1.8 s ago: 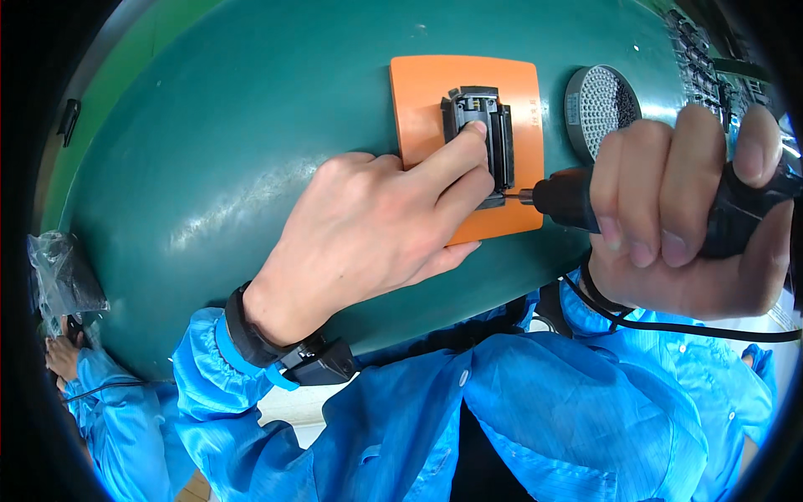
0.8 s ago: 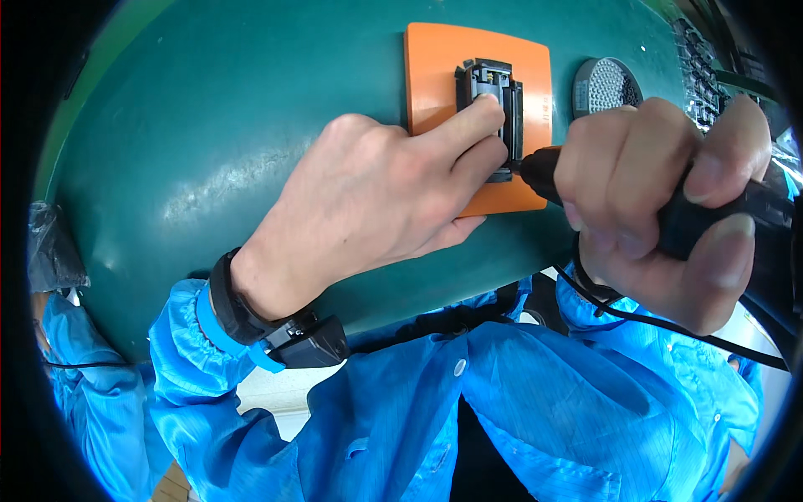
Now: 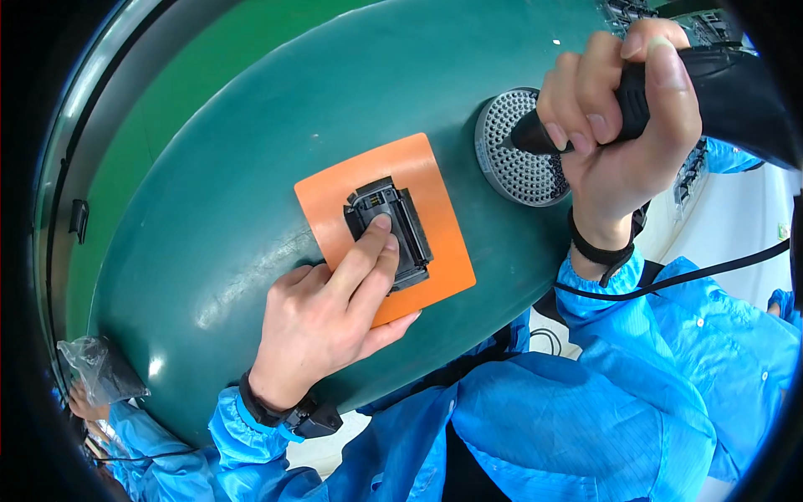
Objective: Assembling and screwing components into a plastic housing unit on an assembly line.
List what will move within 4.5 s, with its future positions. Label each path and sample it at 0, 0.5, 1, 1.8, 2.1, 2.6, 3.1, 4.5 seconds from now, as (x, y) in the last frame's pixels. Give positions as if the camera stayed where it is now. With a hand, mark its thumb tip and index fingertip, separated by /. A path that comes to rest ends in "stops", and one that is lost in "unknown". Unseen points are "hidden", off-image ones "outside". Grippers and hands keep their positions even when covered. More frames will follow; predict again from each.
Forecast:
black corded electric screwdriver: (659, 100) (639, 104) (637, 97) (461, 200) (453, 208) (499, 226) (669, 93) (720, 186)
black plastic housing unit: (390, 233) (393, 235) (396, 232) (421, 212) (423, 209) (423, 209) (396, 231) (400, 220)
left hand: (392, 309)/(379, 250) (393, 311)/(381, 252) (397, 309)/(384, 250) (413, 306)/(391, 258) (414, 306)/(394, 257) (417, 308)/(397, 258) (398, 308)/(387, 250) (399, 311)/(387, 245)
right hand: (677, 67)/(632, 48) (668, 70)/(618, 51) (647, 61)/(600, 46) (578, 32)/(325, 94) (573, 131)/(388, 146) (677, 300)/(527, 205) (690, 60)/(642, 43) unknown

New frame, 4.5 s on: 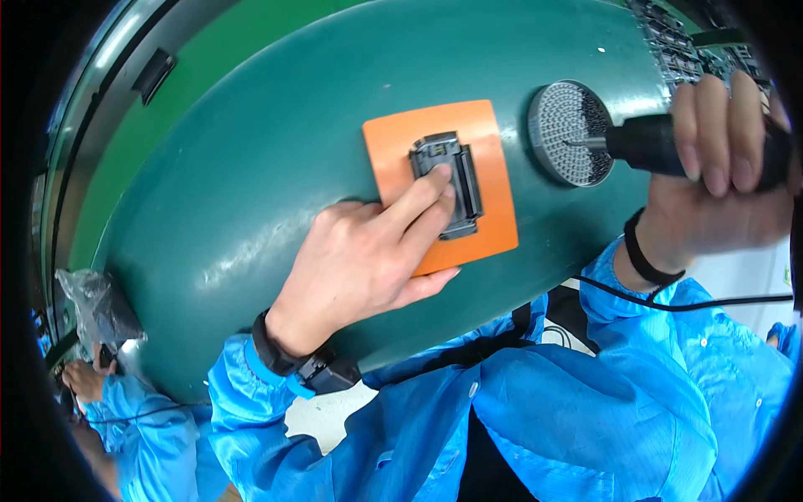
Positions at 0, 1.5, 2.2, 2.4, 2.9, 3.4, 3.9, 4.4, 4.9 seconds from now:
black corded electric screwdriver: (728, 151) (566, 216) (698, 179) (724, 140) (641, 71) (627, 88) (620, 72) (617, 69) (627, 80)
black plastic housing unit: (447, 184) (461, 169) (469, 160) (454, 166) (425, 153) (169, 52) (171, 110) (182, 88) (164, 74)
left hand: (436, 268)/(437, 199) (454, 257)/(445, 195) (450, 244)/(439, 186) (411, 223)/(428, 187) (384, 147)/(405, 191) (173, 68)/(167, 69) (146, 88)/(130, 80) (202, 80)/(161, 78) (150, 109)/(142, 74)

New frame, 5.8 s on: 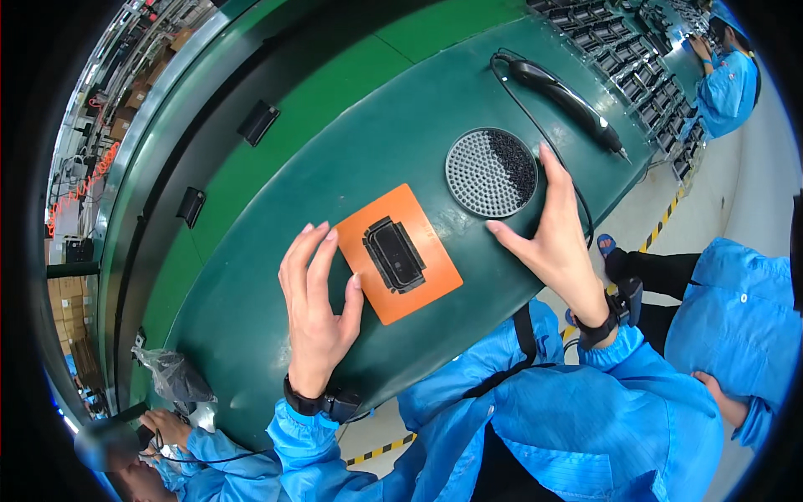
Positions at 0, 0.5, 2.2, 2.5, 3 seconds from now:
left hand: (345, 278)/(336, 232) (337, 276)/(317, 230) (368, 254)/(349, 222) stops
right hand: (501, 218)/(544, 147) (493, 225)/(492, 130) (415, 247)/(393, 223) (412, 252)/(390, 228) (413, 261)/(392, 239)

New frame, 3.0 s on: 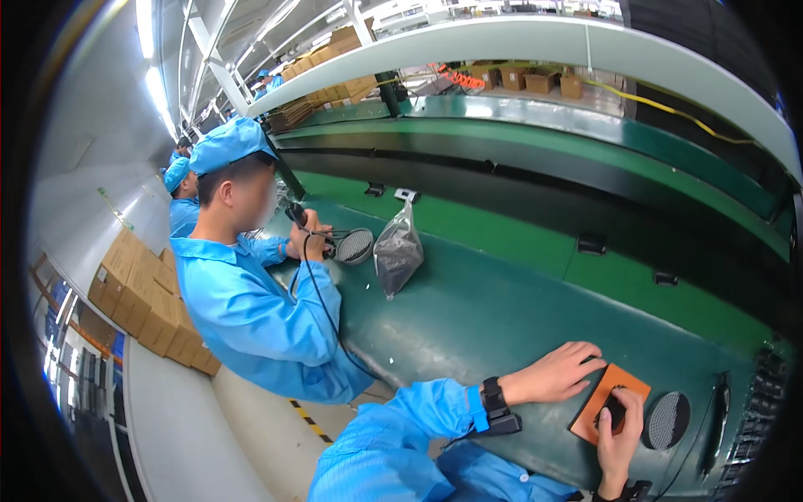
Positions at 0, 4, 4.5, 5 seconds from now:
left hand: (583, 386)/(602, 363) (584, 376)/(599, 364) (587, 373)/(603, 357) (512, 248)/(514, 229)

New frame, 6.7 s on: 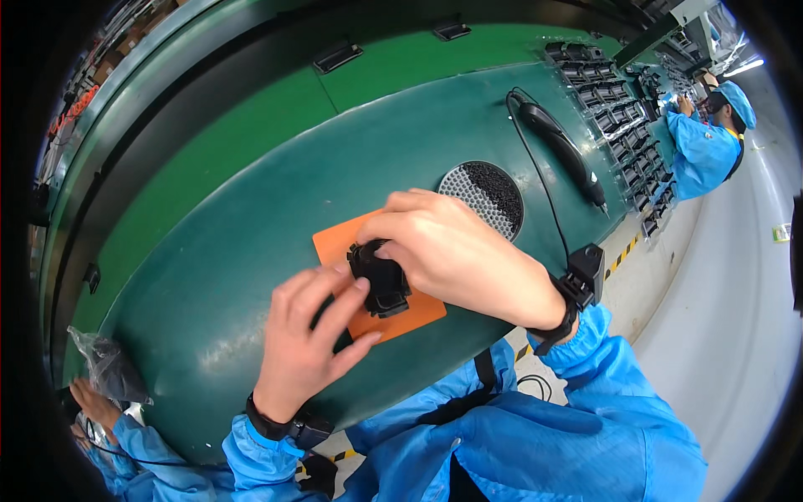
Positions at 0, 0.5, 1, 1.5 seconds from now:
black corded electric screwdriver: (563, 151) (563, 151) (563, 151) (635, 122)
left hand: (367, 335)/(361, 286) (385, 343)/(377, 294) (397, 342)/(379, 301) (383, 350)/(368, 304)
right hand: (397, 248)/(375, 234) (384, 259)/(369, 243) (567, 148)/(593, 123) (610, 145)/(609, 119)

